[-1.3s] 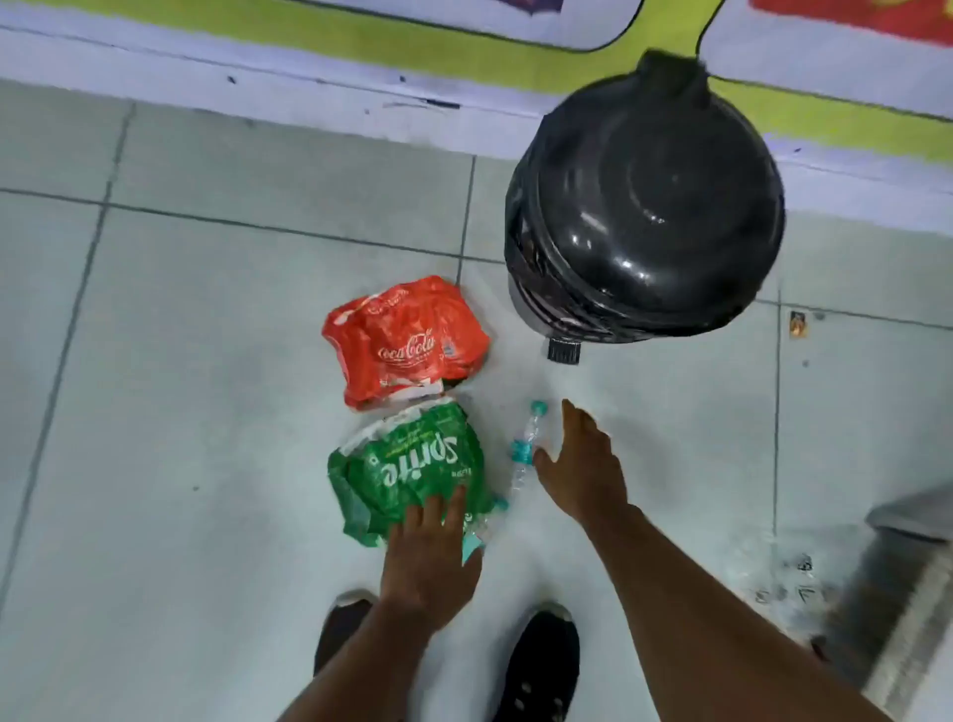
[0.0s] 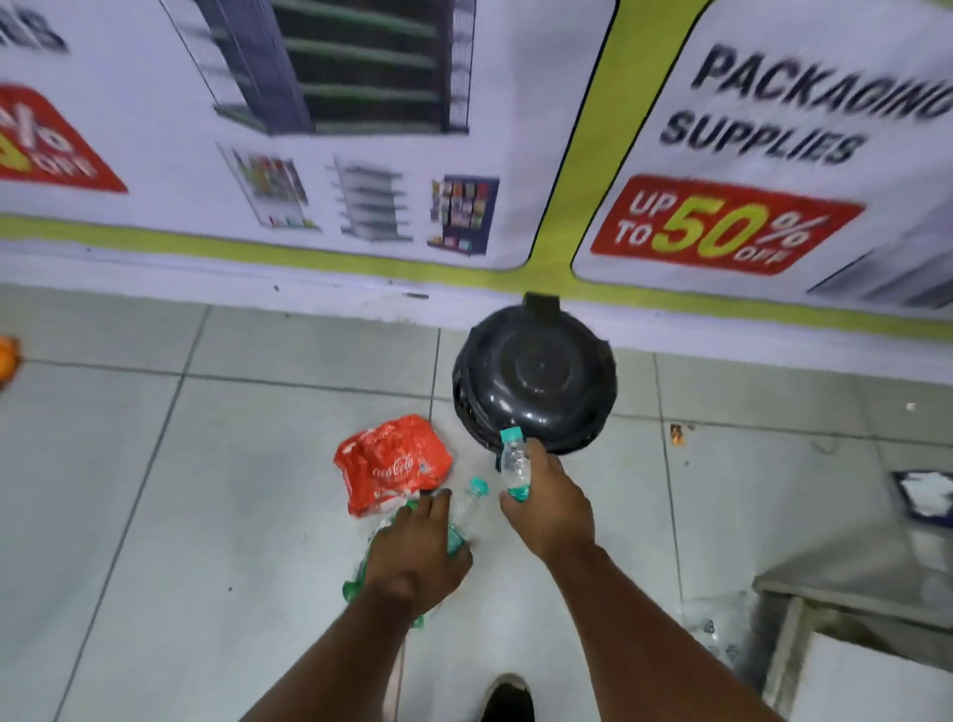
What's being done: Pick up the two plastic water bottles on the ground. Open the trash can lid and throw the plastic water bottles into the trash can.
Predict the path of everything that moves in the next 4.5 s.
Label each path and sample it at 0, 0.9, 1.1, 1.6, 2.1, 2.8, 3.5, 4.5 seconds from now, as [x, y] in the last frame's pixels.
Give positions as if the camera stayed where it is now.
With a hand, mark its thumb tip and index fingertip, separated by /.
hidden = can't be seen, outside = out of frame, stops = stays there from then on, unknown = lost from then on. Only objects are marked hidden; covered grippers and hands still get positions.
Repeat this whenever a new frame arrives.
small clear water bottle with teal cap: [515, 464] outside outside [549, 62] [559, 277] [519, 321] hidden hidden
small clear water bottle with teal cap: [460, 524] outside outside outside [398, 172] [438, 334] [545, 326] hidden
left hand: [469, 541]/[446, 485] outside outside [323, 23]/outside [418, 221]/[380, 146] [448, 359]/[426, 315] [548, 351]/[532, 305] [354, 404]/[322, 350]
right hand: [501, 495]/[527, 443] outside [484, 28]/outside [507, 132]/outside [532, 317]/[566, 250] [571, 353]/[609, 303] [694, 351]/[717, 310] [434, 456]/[431, 427]

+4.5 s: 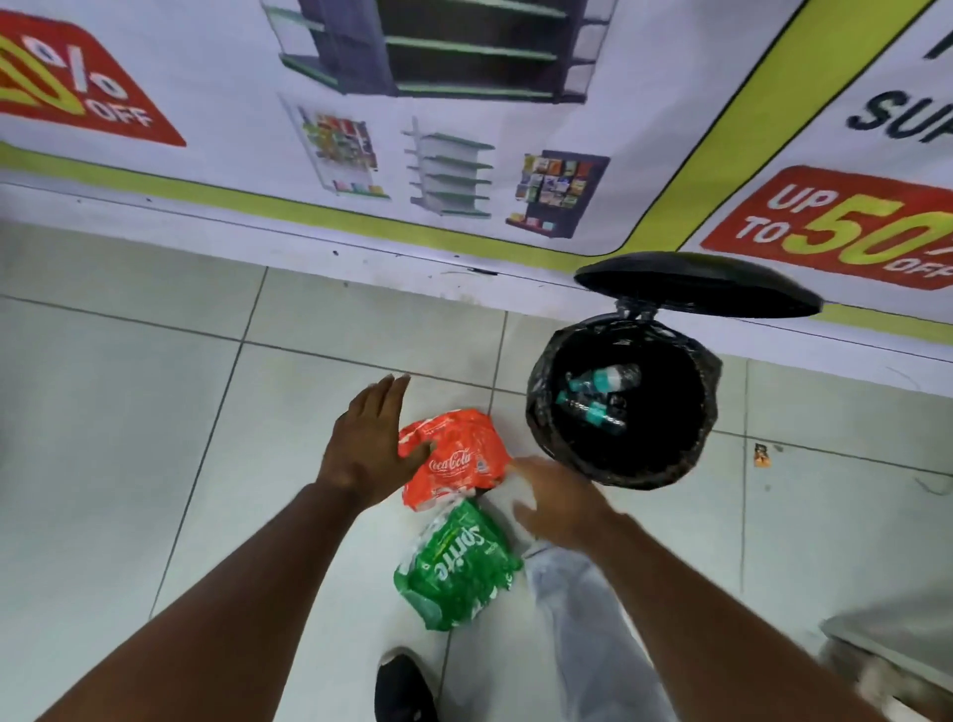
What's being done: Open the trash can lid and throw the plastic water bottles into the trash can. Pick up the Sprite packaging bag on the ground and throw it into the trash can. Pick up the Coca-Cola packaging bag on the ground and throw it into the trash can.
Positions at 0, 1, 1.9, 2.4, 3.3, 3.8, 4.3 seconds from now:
green Sprite packaging bag: [456, 563] [453, 549] [655, 388] [600, 402] stops
red Coca-Cola packaging bag: [451, 457] [451, 457] [451, 457] [451, 457] [446, 456] [439, 416] [597, 352]
left hand: [432, 442]/[400, 377] [420, 468]/[403, 407] [506, 390]/[475, 304] [477, 404]/[444, 324] [400, 464]/[375, 420] [411, 415]/[372, 366] [468, 345]/[425, 261]
right hand: [513, 503]/[508, 464] [466, 526]/[459, 518] [696, 396]/[711, 360] [683, 379]/[704, 333] [489, 441]/[496, 432] [475, 418]/[483, 424] [662, 352]/[666, 348]

